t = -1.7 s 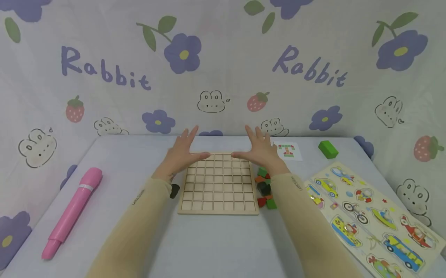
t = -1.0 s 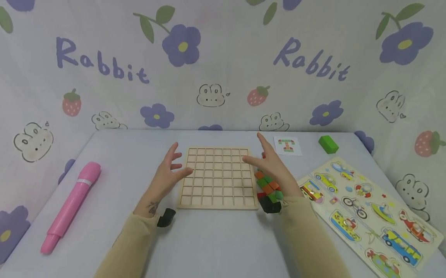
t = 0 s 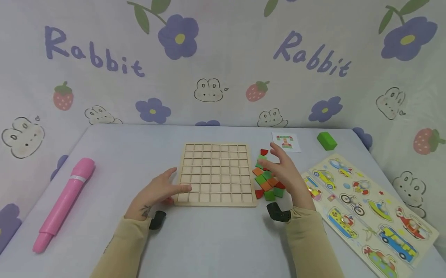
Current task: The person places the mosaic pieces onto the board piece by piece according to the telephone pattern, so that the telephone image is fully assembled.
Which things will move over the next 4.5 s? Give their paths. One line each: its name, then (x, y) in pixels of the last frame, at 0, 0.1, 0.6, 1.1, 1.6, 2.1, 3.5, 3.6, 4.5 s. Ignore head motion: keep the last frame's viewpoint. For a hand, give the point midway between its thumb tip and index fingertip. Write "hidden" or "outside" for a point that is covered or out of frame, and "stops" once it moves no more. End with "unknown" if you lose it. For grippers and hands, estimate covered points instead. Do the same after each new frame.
grass-green square tile: hidden hidden (275, 170) (275, 170) (275, 170) (264, 152) (235, 162) stops
left hand: (191, 174) (192, 175) (193, 182) stops
right hand: (264, 150) (266, 151) (281, 160) (276, 166) (275, 169) (265, 152) (239, 157) (238, 158) (241, 154)

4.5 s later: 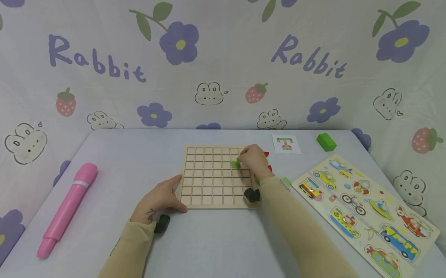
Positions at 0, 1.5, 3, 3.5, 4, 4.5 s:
red quarter-circle tile: (266, 154) hidden (235, 157) stops
right hand: (242, 156) (266, 148) (237, 155) (236, 155) (239, 145) (273, 158)

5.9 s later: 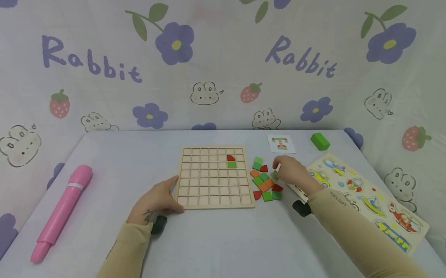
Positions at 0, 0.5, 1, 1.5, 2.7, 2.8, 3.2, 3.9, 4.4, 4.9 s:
light green square tile: (275, 175) (240, 149) (228, 153) (224, 157) stops
light green square tile: (259, 161) (259, 161) (259, 161) (259, 161) (259, 161) (259, 161) (259, 161) (258, 157) (249, 142) (224, 143)
right hand: (273, 170) (243, 147) (231, 149) (227, 152) (244, 138) (251, 140) (261, 155) (260, 157) (251, 143) (228, 143)

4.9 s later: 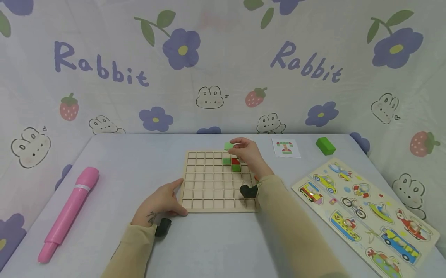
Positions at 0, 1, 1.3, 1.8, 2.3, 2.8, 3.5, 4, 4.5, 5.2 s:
light green square tile: (229, 147) (217, 161) stops
emerald green square tile: (261, 170) (261, 170) (261, 170) (261, 170) (261, 170) (260, 170) (250, 152) (228, 142) (210, 149) (209, 160)
right hand: (232, 146) (222, 158) (221, 156) (246, 145) (262, 164) (264, 169) (253, 153) (232, 141) (216, 146) (214, 155)

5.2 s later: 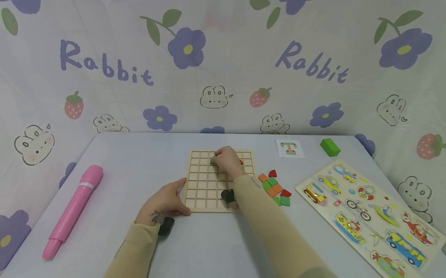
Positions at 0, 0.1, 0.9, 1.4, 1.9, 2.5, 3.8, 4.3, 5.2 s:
emerald green square tile: (285, 201) (285, 201) (285, 201) (285, 201) (285, 201) (285, 201) (285, 201) (285, 204) (280, 188)
right hand: (218, 155) (217, 155) (219, 159) (223, 144) (252, 146) (275, 186) (282, 199) (283, 200) (280, 185)

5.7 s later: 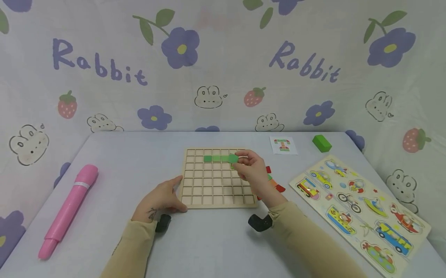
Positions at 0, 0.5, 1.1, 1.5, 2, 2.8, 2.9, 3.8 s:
emerald green square tile: (233, 159) (206, 157) (208, 157) (211, 159) (254, 155) (258, 160) stops
red quarter-circle tile: (268, 170) (268, 170) (268, 170) (268, 170) (268, 170) (268, 170) (267, 170) (254, 155)
right hand: (237, 158) (212, 154) (213, 154) (217, 156) (255, 153) (264, 163) (265, 166) (253, 150)

